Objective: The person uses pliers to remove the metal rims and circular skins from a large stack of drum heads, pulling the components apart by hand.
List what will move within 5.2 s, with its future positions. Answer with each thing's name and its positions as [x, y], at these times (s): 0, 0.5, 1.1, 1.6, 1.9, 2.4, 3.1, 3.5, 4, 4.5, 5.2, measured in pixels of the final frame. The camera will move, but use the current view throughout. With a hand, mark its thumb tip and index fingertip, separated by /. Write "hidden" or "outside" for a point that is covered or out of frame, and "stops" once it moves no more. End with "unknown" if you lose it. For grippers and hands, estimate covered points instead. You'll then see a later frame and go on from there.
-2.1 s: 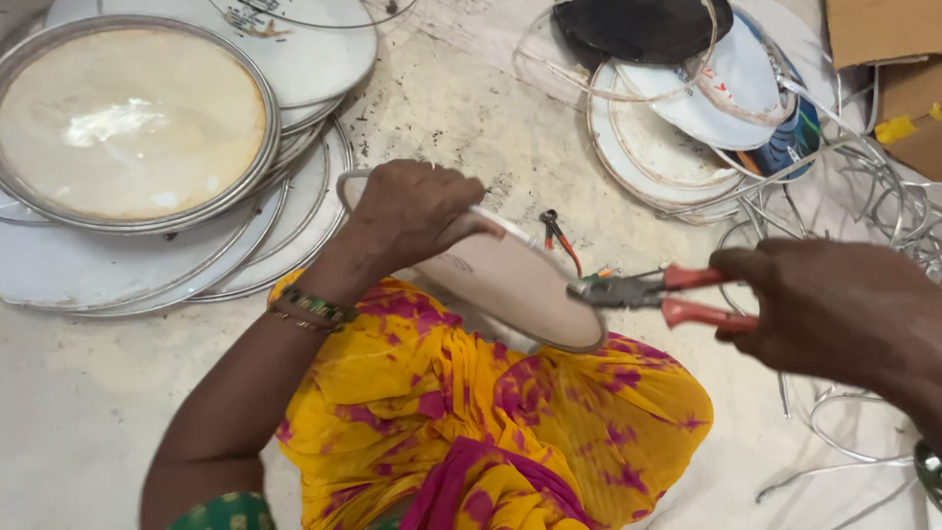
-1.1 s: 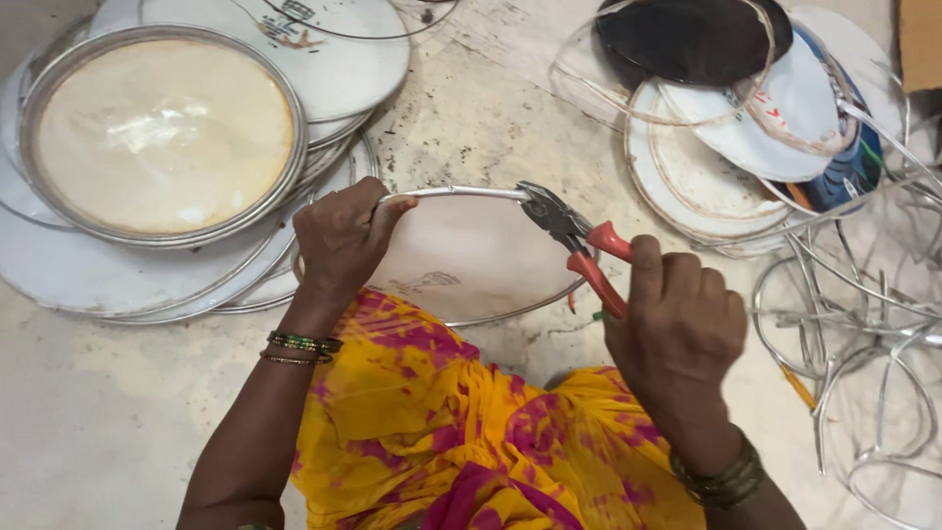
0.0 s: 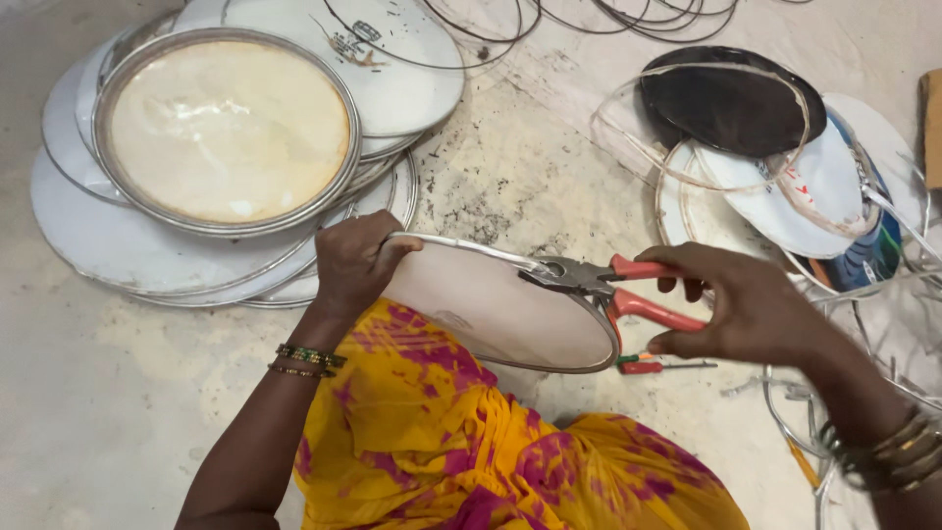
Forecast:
red-handled combination pliers: [606, 286] [571, 260] [522, 368] [602, 312] [600, 308] [556, 324] [577, 363] [549, 369] [541, 357] [518, 353] [518, 354]
translucent white drum head: [483, 303] [471, 279] [476, 273] [534, 153] [548, 174] [522, 205] [508, 175] [523, 164] [516, 165] stops
silver metal drum rim: [478, 247] [470, 209] [480, 192] [533, 109] [574, 179] [543, 206] [465, 154] [457, 161] [449, 162] [462, 160] [465, 166]
left hand: [422, 234]/[398, 243] [412, 212]/[386, 227] [408, 203]/[381, 207] [468, 184]/[464, 185] [551, 296]/[535, 277] [520, 251]/[486, 221] [487, 173]/[461, 125] [487, 174]/[448, 124] [480, 180]/[440, 133] [486, 192]/[454, 143] [489, 199]/[459, 153]
right hand: [644, 350]/[638, 252] [563, 296]/[607, 250] [529, 398]/[522, 401] [581, 349]/[578, 329] [564, 346]/[568, 324] [532, 354]/[549, 328] [584, 419]/[561, 381] [599, 440]/[542, 390] [593, 412]/[544, 390] [546, 398]/[532, 387] [554, 394]/[530, 381]

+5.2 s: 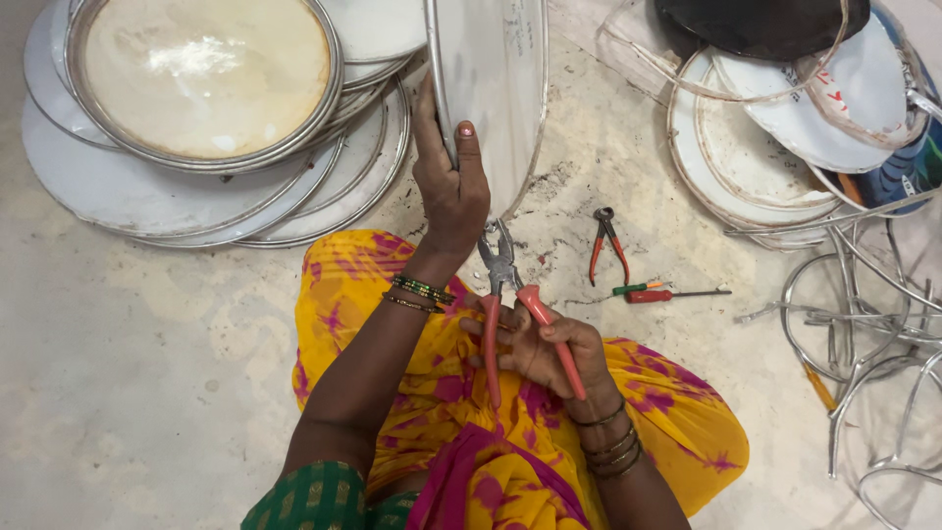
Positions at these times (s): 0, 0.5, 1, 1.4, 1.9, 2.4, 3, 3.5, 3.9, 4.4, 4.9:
red-handled combination pliers: [508, 291] [520, 287] [550, 269] [554, 267] [538, 282] [550, 279] [511, 335] [506, 323] [519, 325] [517, 311] [522, 296]
translucent white drum head: [489, 88] [544, 92] [561, 53] [579, 61] [574, 87] [559, 87] [510, 80] [540, 77] [526, 72] [522, 88] [547, 117]
silver metal drum rim: [439, 88] [534, 85] [569, 58] [589, 65] [590, 40] [564, 134] [566, 141] [516, 217] [519, 221] [501, 244] [526, 255]
left hand: [466, 125]/[431, 74] [526, 123]/[513, 57] [586, 51]/outside [616, 39]/outside [596, 49]/[573, 19] [574, 11]/outside outside [519, 94]/[501, 57] [510, 81]/[490, 41] [493, 79]/[467, 47] [536, 107]/[518, 71]
right hand: [545, 330]/[521, 319] [536, 318]/[503, 286] [551, 311]/[536, 265] [558, 303]/[535, 261] [534, 279]/[514, 282] [543, 286]/[530, 283] [502, 349]/[487, 339] [500, 363]/[470, 297] [518, 369]/[477, 302] [515, 352]/[480, 306] [521, 327]/[490, 288]

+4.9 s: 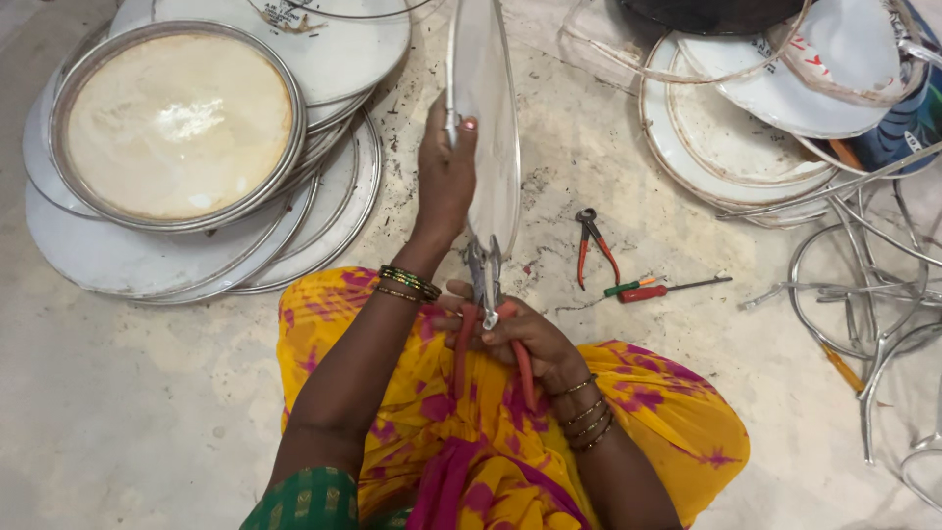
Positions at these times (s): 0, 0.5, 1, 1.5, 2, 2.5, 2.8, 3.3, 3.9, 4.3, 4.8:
red-handled combination pliers: [487, 306] [516, 293] [502, 344] [485, 305] [492, 300] [537, 286] [530, 320] [525, 303] [574, 249] [660, 170] [639, 153]
translucent white drum head: [486, 125] [513, 102] [466, 111] [458, 92] [498, 104] [532, 85] [475, 94] [496, 97] [457, 135] [467, 102] [459, 98]
silver metal drum rim: [484, 265] [523, 262] [502, 318] [480, 331] [484, 345] [552, 309] [533, 363] [534, 370] [745, 118] [787, 9] outside
left hand: [470, 119]/[451, 85] [526, 109]/[503, 66] [443, 79]/[416, 60] [443, 109]/[442, 93] [487, 110]/[472, 82] [535, 57]/[519, 23] [441, 14]/[427, 2] [486, 94]/[470, 68] [507, 73]/[458, 17] [585, 103]/[571, 67] [554, 73]/[534, 49]
right hand: [487, 338]/[457, 302] [517, 296]/[493, 293] [499, 375]/[471, 365] [475, 336]/[452, 289] [490, 305]/[466, 304] [542, 285]/[521, 283] [538, 327]/[514, 324] [519, 326]/[484, 278] [568, 235]/[564, 243] [631, 152]/[652, 175] [609, 177]/[658, 153]

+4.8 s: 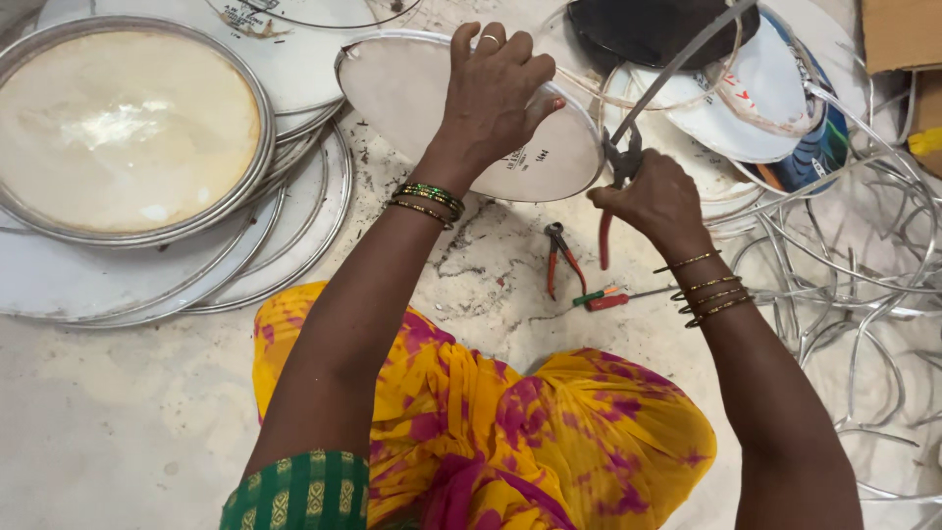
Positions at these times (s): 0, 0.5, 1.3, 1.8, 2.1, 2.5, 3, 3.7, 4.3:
red-handled combination pliers: [624, 180] [630, 179] [619, 307] [642, 371] [669, 379] [686, 289] [605, 277] [587, 332] [637, 341]
translucent white drum head: [468, 118] [463, 120] [434, 266] [430, 267] [417, 262] [413, 229] [417, 230] [401, 242] [385, 226]
silver metal drum rim: [699, 44] [741, 44] [737, 167] [724, 327] [705, 351] [737, 249] [734, 188] [730, 294] [720, 331]
left hand: [561, 102]/[545, 79] [551, 128]/[525, 101] [548, 311]/[540, 297] [530, 342]/[516, 326] [516, 317]/[497, 306] [513, 268]/[479, 246] [505, 249]/[464, 225] [502, 312]/[486, 308] [473, 281]/[439, 271]
right hand: [597, 200]/[639, 181] [630, 193]/[636, 181] [625, 318]/[627, 300] [638, 375]/[633, 355] [670, 364]/[670, 359] [654, 296]/[655, 289] [596, 286]/[593, 278] [581, 345]/[588, 325] [618, 349]/[633, 337]

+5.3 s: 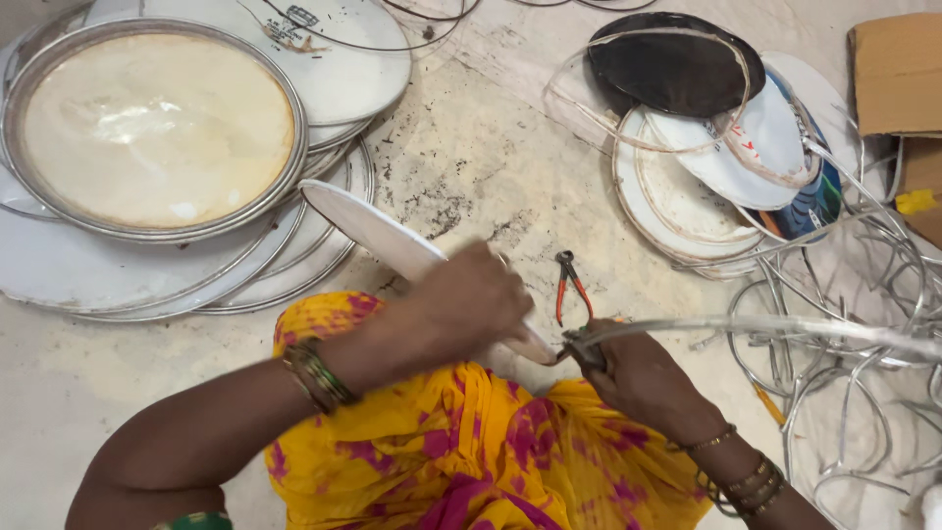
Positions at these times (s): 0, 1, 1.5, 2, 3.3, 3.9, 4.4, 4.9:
red-handled combination pliers: [593, 350] [612, 353] [670, 375] [624, 301] [603, 365] [655, 343] [567, 313] [584, 345]
translucent white drum head: [427, 271] [439, 265] [404, 240] [402, 228] [438, 233] [405, 226] [398, 233] [414, 240]
silver metal drum rim: [758, 324] [734, 319] [711, 351] [726, 260] [738, 350] [722, 327] [793, 296] [765, 329]
left hand: [518, 330]/[501, 314] [547, 330]/[529, 325] [460, 283]/[401, 261] [465, 252]/[410, 227] [527, 300]/[503, 291] [462, 259]/[416, 232] [469, 262]/[431, 227] [524, 328]/[508, 311]
right hand: [587, 365]/[595, 358] [593, 364]/[612, 356] [636, 376]/[657, 360] [589, 304]/[589, 300] [612, 386]/[606, 364] [647, 357]/[652, 349] [552, 330]/[553, 319] [582, 364]/[582, 351]

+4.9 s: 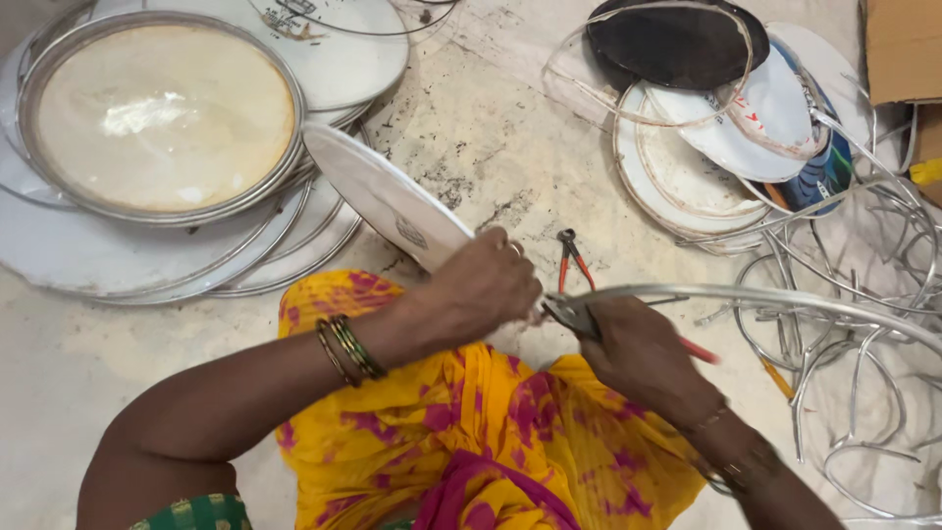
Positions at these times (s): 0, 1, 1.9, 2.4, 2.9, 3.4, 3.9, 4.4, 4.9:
red-handled combination pliers: [586, 321] [679, 401] [597, 276] [607, 328] [611, 343] [707, 360] [634, 286] [593, 294] [601, 339]
translucent white drum head: [415, 224] [457, 228] [438, 216] [446, 223] [451, 231] [449, 228] [447, 224] [436, 222] [460, 229]
silver metal drum rim: [765, 296] [719, 371] [776, 237] [784, 315] [767, 361] [780, 339] [786, 283] [764, 223] [761, 329]
left hand: [526, 306]/[510, 290] [527, 276]/[494, 265] [480, 226]/[442, 196] [540, 332]/[516, 302] [522, 290]/[499, 287] [480, 250]/[440, 241] [473, 241]/[430, 214] [527, 292]/[506, 253] [513, 274]/[492, 274]
right hand: [585, 340]/[585, 328] [658, 403]/[648, 376] [592, 299]/[589, 273] [621, 351]/[617, 332] [632, 366]/[625, 343] [696, 377]/[718, 369] [624, 312]/[610, 269] [599, 319]/[607, 304] [616, 362]/[608, 338]

